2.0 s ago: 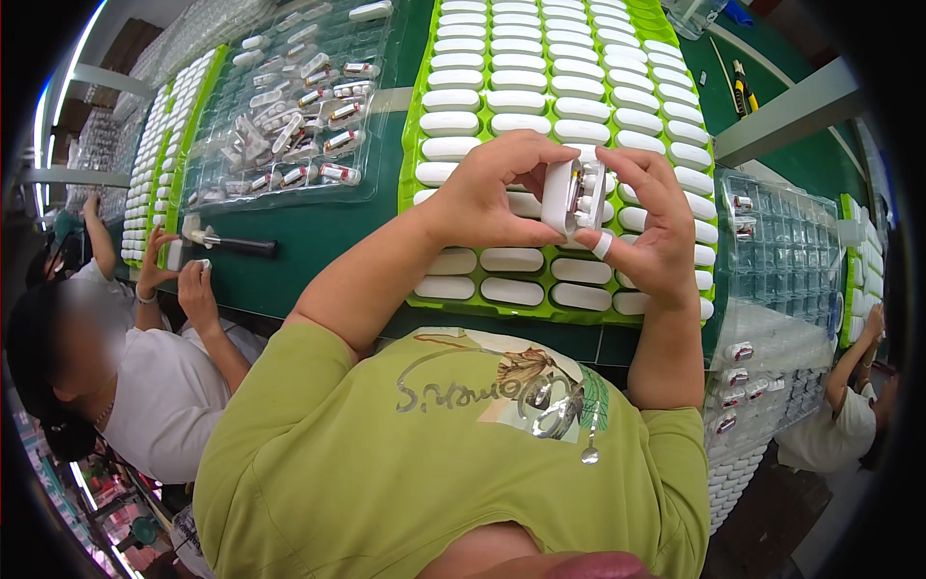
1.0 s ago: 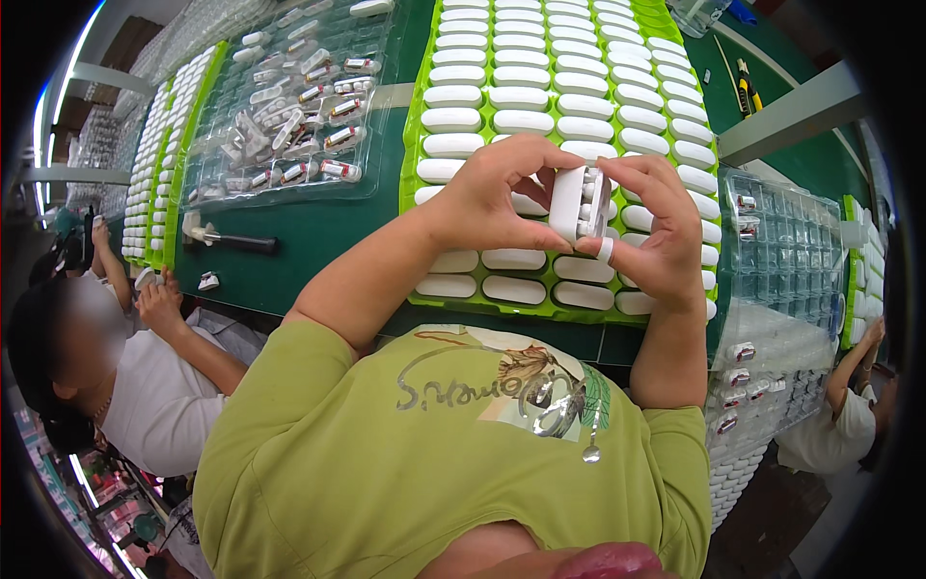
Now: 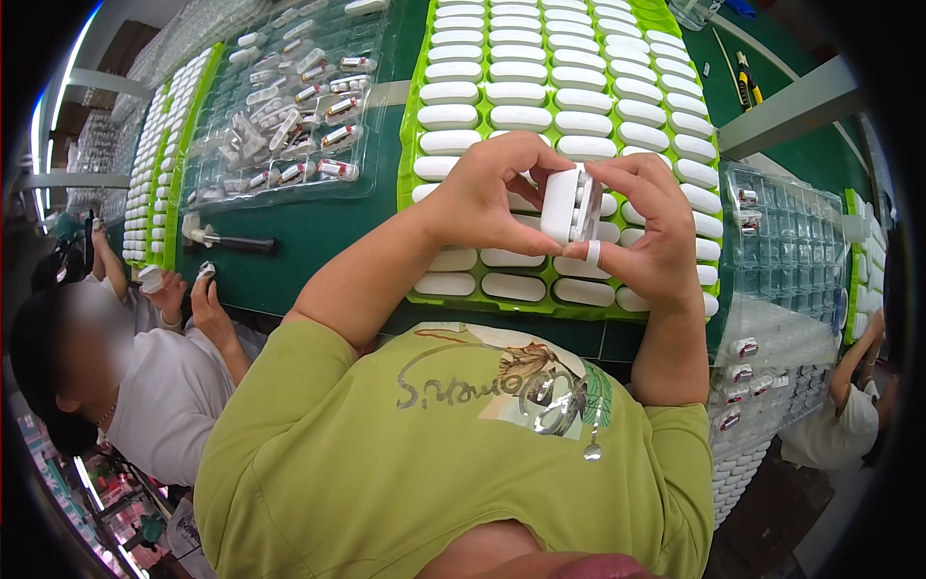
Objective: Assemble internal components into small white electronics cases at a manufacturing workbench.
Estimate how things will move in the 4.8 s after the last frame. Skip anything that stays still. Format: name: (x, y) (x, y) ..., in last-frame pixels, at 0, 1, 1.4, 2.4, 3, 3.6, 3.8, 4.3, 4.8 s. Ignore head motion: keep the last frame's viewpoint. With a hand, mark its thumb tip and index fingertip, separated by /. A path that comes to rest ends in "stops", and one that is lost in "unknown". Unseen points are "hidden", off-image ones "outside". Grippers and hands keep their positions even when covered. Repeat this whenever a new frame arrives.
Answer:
white earbud case shell: (560, 207) (569, 201) (566, 210) (676, 127) (671, 91) (592, 122) (586, 143) (572, 166) (658, 23)
white insert with battery: (584, 207) (592, 203) (588, 211) hidden hidden (586, 131) (581, 148) hidden hidden
left hand: (560, 247)/(571, 173) (561, 252)/(578, 163) (555, 261)/(571, 170) (668, 61)/(633, 95) outside/(632, 71) (595, 137)/(570, 71) (581, 167)/(561, 76) (568, 192)/(560, 104) (565, 180)/(555, 128)
right hand: (581, 240)/(593, 169) (575, 243)/(587, 164) (572, 248)/(580, 177) (739, 102)/(689, 127) (717, 50)/(697, 112) (688, 112)/(653, 115) (667, 112)/(627, 105) (589, 183)/(583, 156) (669, 27)/(669, 21)

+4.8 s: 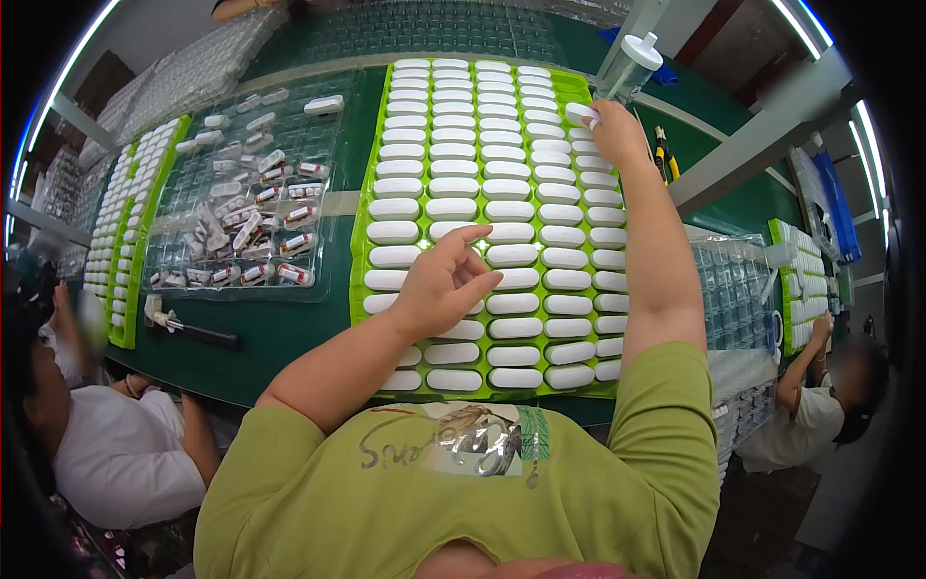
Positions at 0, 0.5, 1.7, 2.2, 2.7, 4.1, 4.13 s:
white insert with battery: hidden hidden hidden (700, 404) (510, 264) (500, 269) (500, 269)
left hand: (495, 280)/(486, 234) (475, 269)/(475, 229) (475, 271)/(475, 235) (476, 264)/(479, 239) (503, 246)/(524, 258) (347, 115)/(342, 109) (331, 112)/(327, 102)
right hand: (591, 118)/(592, 110) (592, 231)/(597, 225) (684, 445)/(690, 444) (713, 406)/(722, 394) (514, 282)/(521, 264) (492, 303)/(515, 243) (490, 303)/(513, 243)

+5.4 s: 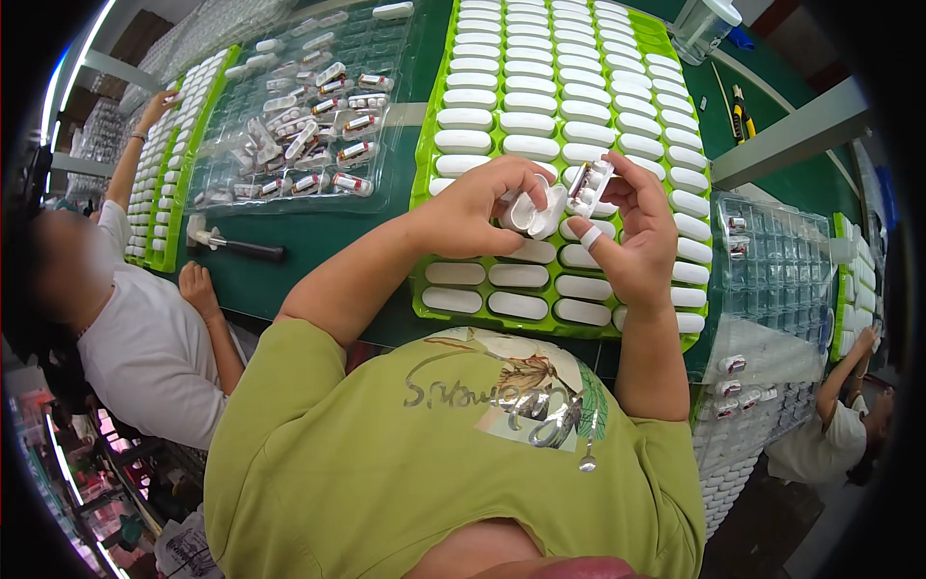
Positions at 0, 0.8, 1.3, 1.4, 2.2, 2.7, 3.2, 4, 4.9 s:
white earbud case shell: (535, 211) (539, 216) (543, 222) (545, 223) (550, 240) (551, 238) (553, 198) (670, 152) (607, 113)
white insert with battery: (589, 187) (563, 216) (565, 222) (567, 223) (570, 243) (570, 241) hidden hidden hidden
left hand: (525, 246)/(539, 208) (543, 263)/(562, 184) (539, 265)/(560, 185) (542, 266)/(562, 187) (547, 281)/(565, 207) (544, 278)/(559, 206) (555, 236)/(549, 172) (657, 78)/(621, 107) (581, 38)/(578, 91)
right hand: (573, 222)/(607, 157) (563, 254)/(574, 181) (563, 260)/(570, 186) (563, 261)/(571, 189) (560, 274)/(567, 206) (560, 273)/(566, 208) (572, 243)/(578, 210) (692, 107)/(669, 145) (621, 63)/(626, 111)

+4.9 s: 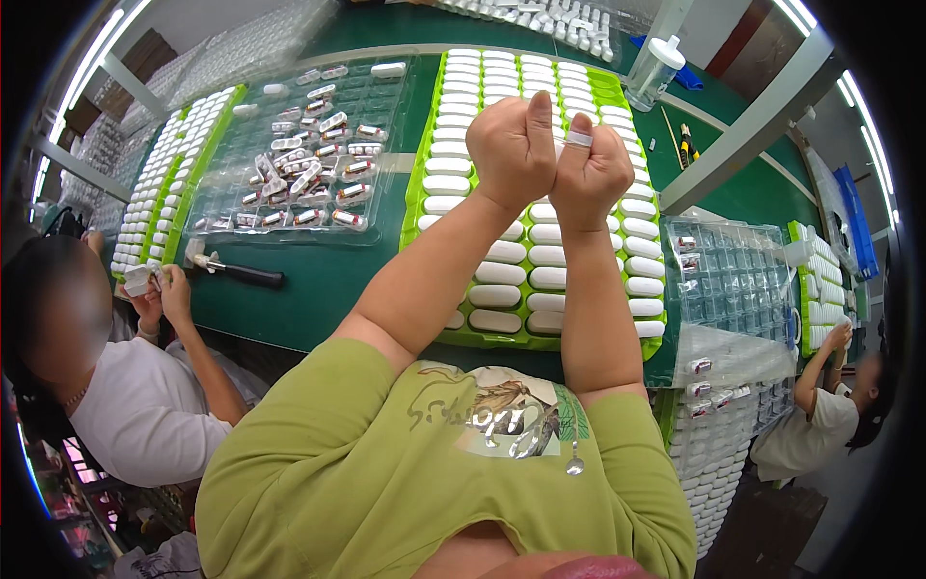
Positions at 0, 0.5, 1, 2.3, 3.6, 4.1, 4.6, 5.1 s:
white earbud case shell: (558, 151) (550, 174) (542, 201) (616, 109) (612, 101) stops
white insert with battery: (722, 397) (722, 397) (722, 397) hidden (738, 359) (525, 236) (554, 218) (540, 233)
left hand: (541, 97)/(539, 140) (541, 174)/(528, 157) (539, 215)/(529, 162) (529, 225)/(524, 192) (510, 198)/(511, 186) (526, 196)/(553, 216) (530, 204)/(552, 211) (531, 222)/(531, 233)
right hand: (572, 115)/(577, 154) (568, 143)/(587, 181) (587, 176)/(558, 188) (623, 112)/(620, 102) (738, 364)/(747, 361) (553, 242)/(554, 227) (564, 223)/(560, 224) (541, 269)/(547, 198)

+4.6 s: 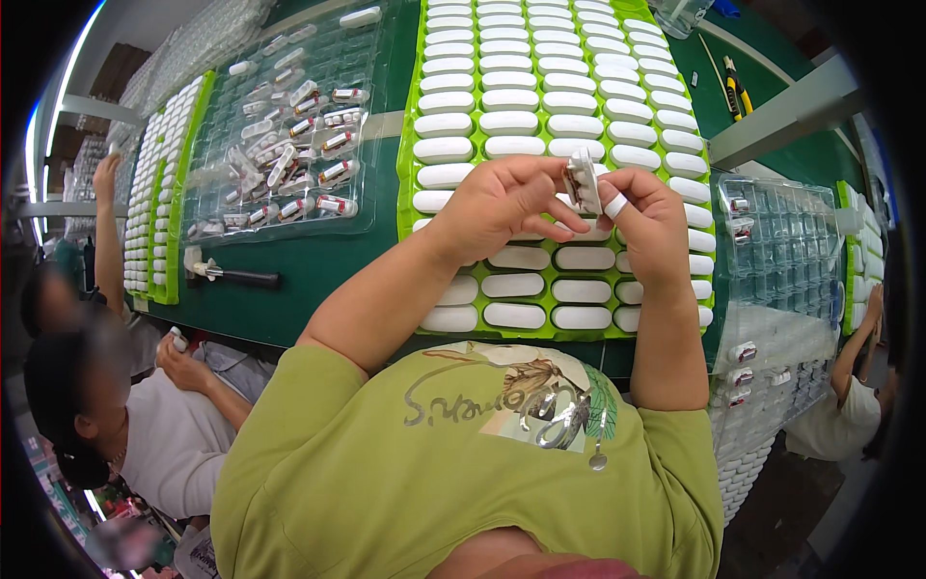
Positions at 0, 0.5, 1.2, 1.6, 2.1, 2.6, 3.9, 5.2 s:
white earbud case shell: (359, 17) (359, 17) (359, 17) (403, 51) (490, 133) (541, 218) (541, 227) (537, 232)
white insert with battery: (583, 182) (562, 206) (579, 189) (589, 171) (588, 188) (575, 218) (564, 233) (560, 237)
left hand: (550, 172)/(581, 175) (553, 193)/(555, 204) (397, 29)/(392, 29) (350, 26)/(349, 20) (497, 160)/(472, 155) (543, 262)/(555, 194) (546, 276)/(556, 187) (540, 276)/(552, 191)
right hand: (596, 188)/(591, 188) (569, 253)/(572, 163) (575, 226)/(597, 155) (579, 224)/(608, 150) (575, 227)/(601, 151) (573, 245)/(591, 164) (566, 268)/(570, 189) (563, 273)/(566, 196)

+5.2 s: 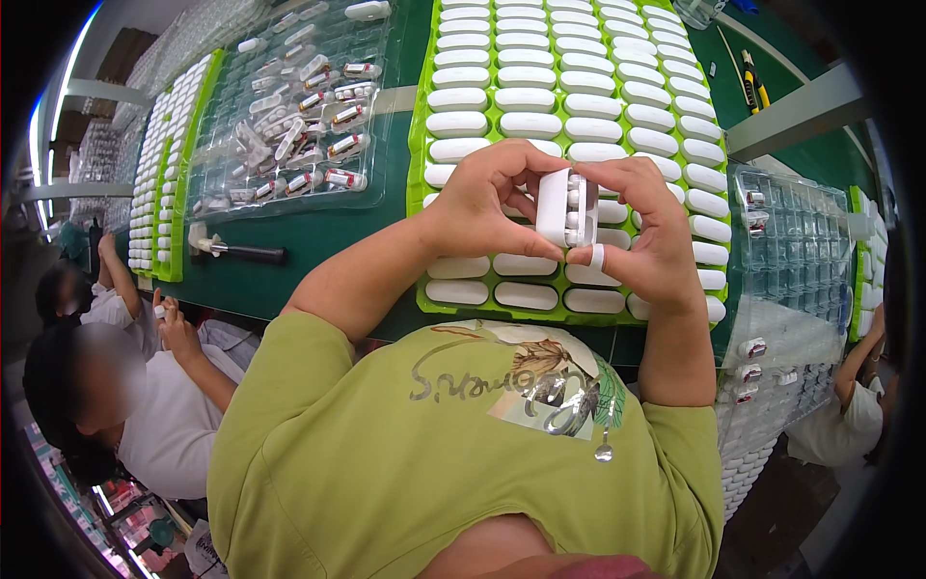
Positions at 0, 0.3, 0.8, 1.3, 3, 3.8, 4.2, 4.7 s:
white earbud case shell: (553, 208) (553, 212) (558, 209) (557, 203) (572, 206) (654, 171) (700, 155) (644, 105)
left hand: (554, 256)/(568, 169) (557, 257)/(567, 172) (557, 256)/(576, 173) (555, 249)/(571, 165) (566, 257)/(577, 162) (645, 107)/(599, 124) (685, 75)/(632, 110) outside/(610, 75)
right hand: (577, 253)/(583, 174) (574, 257)/(580, 172) (578, 247)/(590, 173) (589, 242)/(606, 168) (577, 243)/(581, 171) (682, 145)/(659, 143) (775, 128)/(691, 124) (686, 43)/(673, 111)

